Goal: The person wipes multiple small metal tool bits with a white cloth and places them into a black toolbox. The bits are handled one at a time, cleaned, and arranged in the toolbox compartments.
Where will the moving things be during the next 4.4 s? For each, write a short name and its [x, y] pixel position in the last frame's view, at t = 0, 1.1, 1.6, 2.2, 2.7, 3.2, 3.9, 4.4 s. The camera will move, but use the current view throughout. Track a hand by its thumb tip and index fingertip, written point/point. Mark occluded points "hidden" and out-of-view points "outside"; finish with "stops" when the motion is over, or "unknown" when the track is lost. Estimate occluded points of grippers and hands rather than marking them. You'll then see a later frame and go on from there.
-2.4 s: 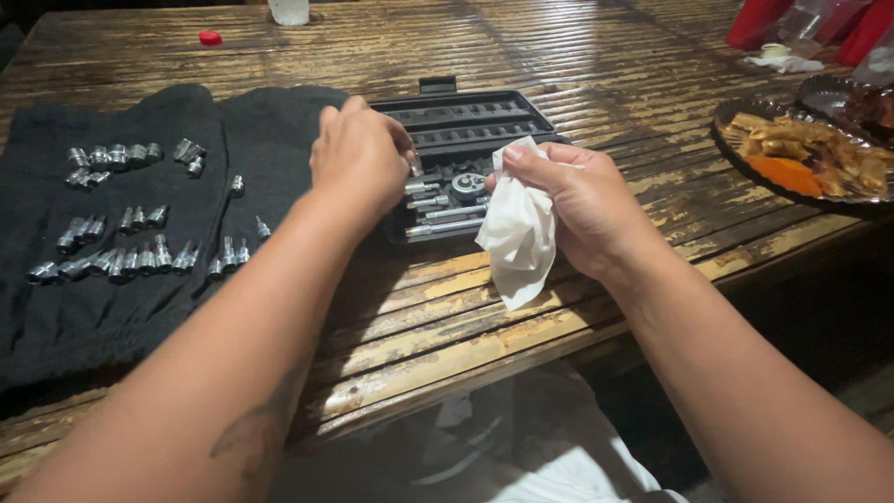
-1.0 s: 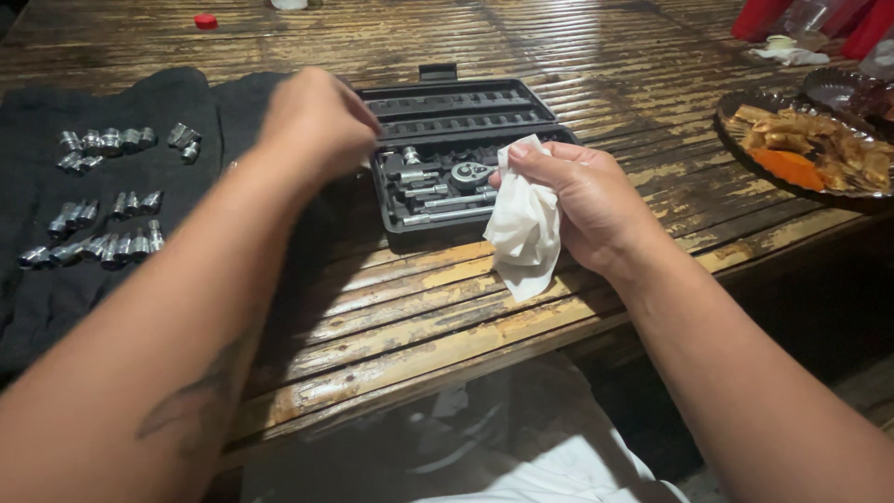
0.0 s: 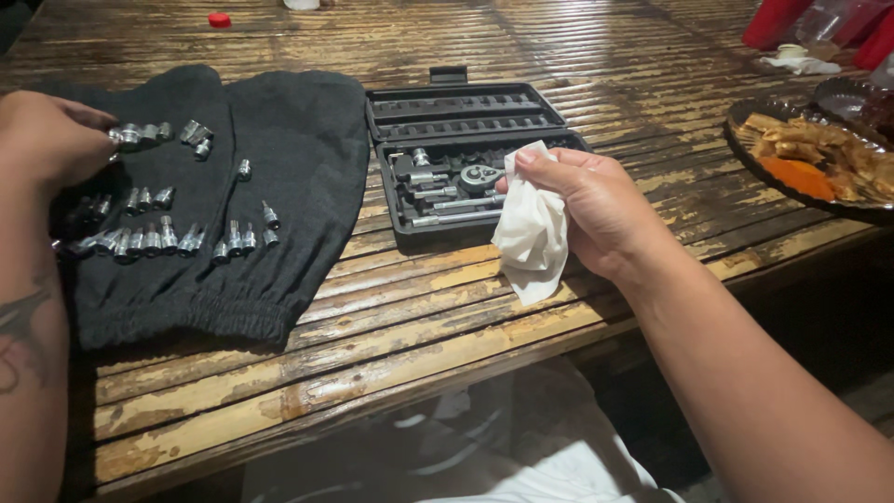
white cloth: [531, 229] [525, 216] [525, 220] [522, 219] [507, 228] [520, 227] [529, 231] [522, 229]
chrome socket: hidden [432, 101] [492, 132] [489, 144] [487, 155] [486, 165] [501, 165] [495, 162]
chrome socket: [123, 146] [123, 146] [123, 146] [123, 146] [123, 146] [123, 146] [155, 101] [413, 136]
left hand: [115, 146]/[106, 126] [436, 119]/[432, 88] [499, 154]/[495, 118] [503, 167]/[497, 132] [494, 187]/[497, 133] [122, 112]/[110, 101] [156, 103]/[138, 84] [405, 140]/[418, 118]
right hand: [523, 155]/[512, 166] [514, 126]/[494, 150] [511, 133]/[494, 149] [522, 114]/[494, 147] [487, 142]/[466, 171] [496, 149]/[473, 159] [515, 164]/[493, 148] [500, 161]/[485, 147]

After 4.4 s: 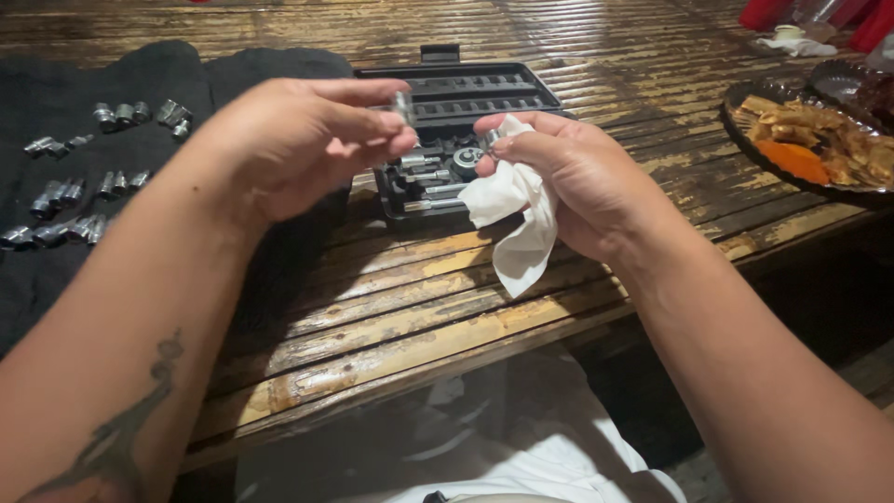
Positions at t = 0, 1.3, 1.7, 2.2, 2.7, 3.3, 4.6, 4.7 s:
white cloth: [517, 212] [508, 211] [499, 208] [491, 183] [485, 214] [491, 220] [422, 159] [437, 158]
chrome socket: [490, 141] hidden hidden [459, 121] [459, 145] [462, 148] hidden hidden
chrome socket: [402, 109] [458, 135] [450, 142] [439, 126] [413, 139] [259, 176] stops
chrome socket: [105, 116] [105, 116] [105, 116] [105, 116] [105, 116] hidden [389, 70] [407, 77]
left hand: [394, 117]/[407, 95] [475, 162]/[474, 120] [474, 172]/[468, 125] [470, 141]/[452, 106] [440, 161]/[421, 118] [137, 96]/[124, 71] [406, 100]/[391, 42] [423, 109]/[414, 49]
right hand: [494, 140]/[479, 125] [480, 127]/[461, 121] [480, 131]/[483, 137] [513, 80]/[472, 112] [472, 131]/[468, 128] [472, 130]/[469, 131] [420, 77]/[411, 83] [436, 70]/[422, 70]

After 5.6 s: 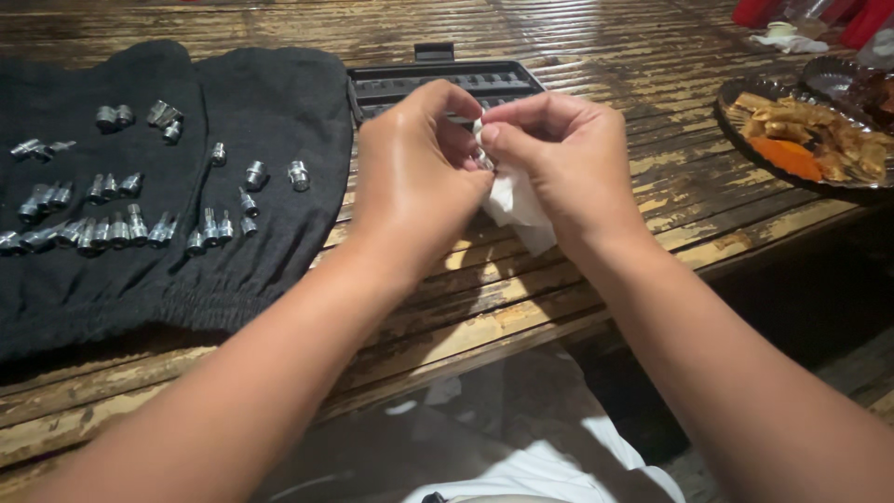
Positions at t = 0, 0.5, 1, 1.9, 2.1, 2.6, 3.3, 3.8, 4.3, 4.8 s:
white cloth: [517, 203] [514, 194] [514, 199] [514, 201] [510, 198] [498, 208] [496, 211] [511, 217] [542, 224] [558, 232]
chrome socket: [482, 151] [482, 164] [485, 160] [494, 144] [471, 160] [461, 154] [483, 124] [497, 134] [497, 120] [446, 112]
left hand: [485, 161]/[476, 121] [489, 166]/[481, 143] [499, 162]/[468, 122] [497, 163]/[488, 129] [488, 162]/[480, 138] [482, 152]/[473, 131] [489, 146]/[476, 111] [503, 161]/[490, 116] [499, 150]/[484, 111] [447, 129]/[430, 102]
right hand: [483, 130]/[484, 120] [489, 146]/[488, 139] [496, 137]/[493, 134] [513, 135]/[510, 126] [488, 145]/[487, 132] [481, 157]/[480, 143] [503, 130]/[487, 139] [512, 115]/[491, 132] [521, 123]/[505, 146] [530, 132]/[512, 151]

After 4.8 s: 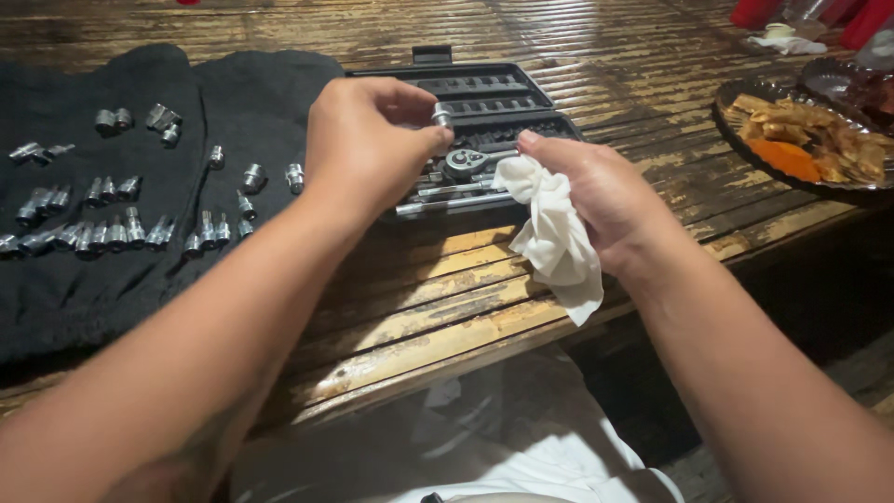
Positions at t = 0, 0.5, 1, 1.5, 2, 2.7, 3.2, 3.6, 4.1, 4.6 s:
white cloth: [555, 235] [552, 238] [554, 239] [557, 241] [556, 240] [540, 240] [535, 237] [534, 239] [543, 256] [547, 253]
chrome socket: [295, 177] [295, 177] [295, 177] [295, 177] [295, 177] hidden hidden hidden hidden [393, 145]
chrome socket: [253, 177] [253, 177] [253, 177] [253, 177] [259, 179] [386, 128] [467, 144] [467, 149] [465, 177] [468, 189]
chrome socket: [441, 117] [425, 134] [425, 138] stops
left hand: [444, 134]/[427, 107] [432, 152]/[415, 126] [428, 148]/[415, 124] [288, 129]/[286, 115] [264, 204]/[260, 167] [368, 131]/[385, 111] [448, 141]/[466, 134] [457, 138]/[469, 132] [319, 202]/[310, 153] [399, 171]/[393, 130]
right hand: [526, 136]/[508, 155] [523, 149]/[510, 173] [523, 151]/[508, 176] [528, 149]/[513, 178] [526, 147]/[513, 182] [503, 146]/[524, 167] [476, 166]/[472, 129] [473, 168]/[469, 131] [463, 195]/[466, 167] [469, 186]/[484, 166]

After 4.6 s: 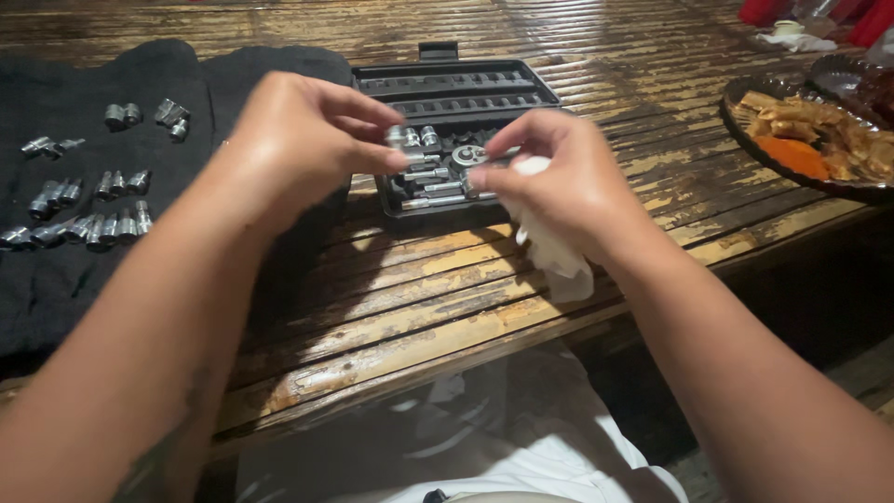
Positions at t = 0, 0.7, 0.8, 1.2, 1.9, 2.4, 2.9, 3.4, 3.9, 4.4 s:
white cloth: [552, 249] [505, 179] [506, 179] [507, 181] [529, 208] [523, 199] [526, 209] [524, 210] [525, 214] [524, 199]
chrome socket: [397, 138] [473, 128] [474, 128] [470, 124] [464, 128] [481, 139] [466, 144] [477, 158] [472, 158] hidden
left hand: [402, 165]/[397, 123] [472, 157]/[469, 116] [472, 155]/[470, 116] [468, 149]/[472, 116] [478, 149]/[466, 113] [491, 165]/[482, 132] [479, 164]/[465, 144] [483, 172]/[473, 150] [482, 170]/[472, 145] [485, 153]/[477, 122]
right hand: [473, 181]/[489, 161] [492, 132]/[498, 100] [492, 131]/[496, 102] [488, 132]/[485, 101] [500, 148]/[488, 134] [499, 134]/[489, 116] [505, 158]/[493, 152] [494, 152]/[485, 132] [496, 162]/[484, 150] [498, 144]/[484, 134]

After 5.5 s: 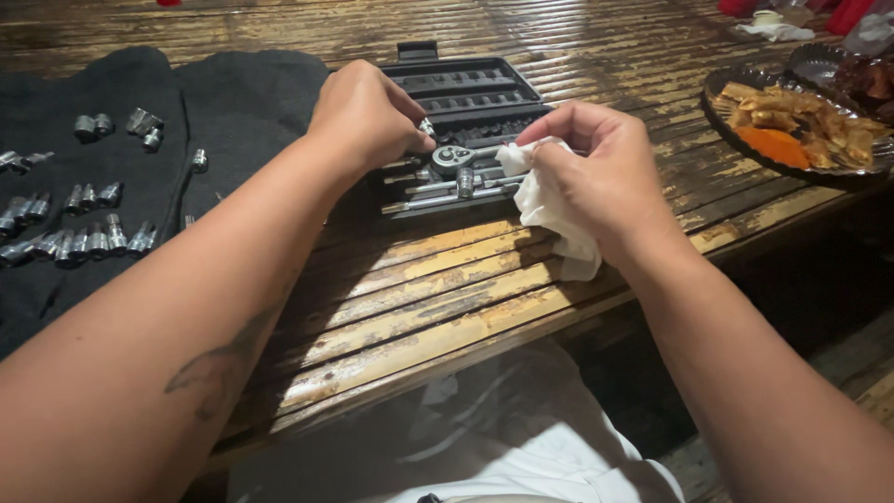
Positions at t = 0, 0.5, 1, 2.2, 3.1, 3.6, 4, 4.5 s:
white cloth: [550, 210] [554, 213] [531, 203] [497, 192] [539, 200] [521, 192] [537, 193] [546, 180]
chrome socket: [465, 183] [465, 183] [467, 184] [458, 121] [469, 119] [472, 131] [459, 101] [460, 112]
left hand: [426, 144]/[417, 116] [432, 142]/[432, 117] [473, 208]/[465, 169] [463, 135]/[459, 112] [473, 142]/[464, 111] [476, 154]/[474, 126] [456, 118]/[456, 94] [431, 111]/[431, 87]
right hand: [531, 151]/[520, 144] [542, 141]/[514, 147] [510, 146]/[508, 127] [487, 136]/[469, 114] [525, 97]/[504, 88] [499, 128]/[499, 120] [474, 141]/[470, 100] [469, 136]/[473, 103]

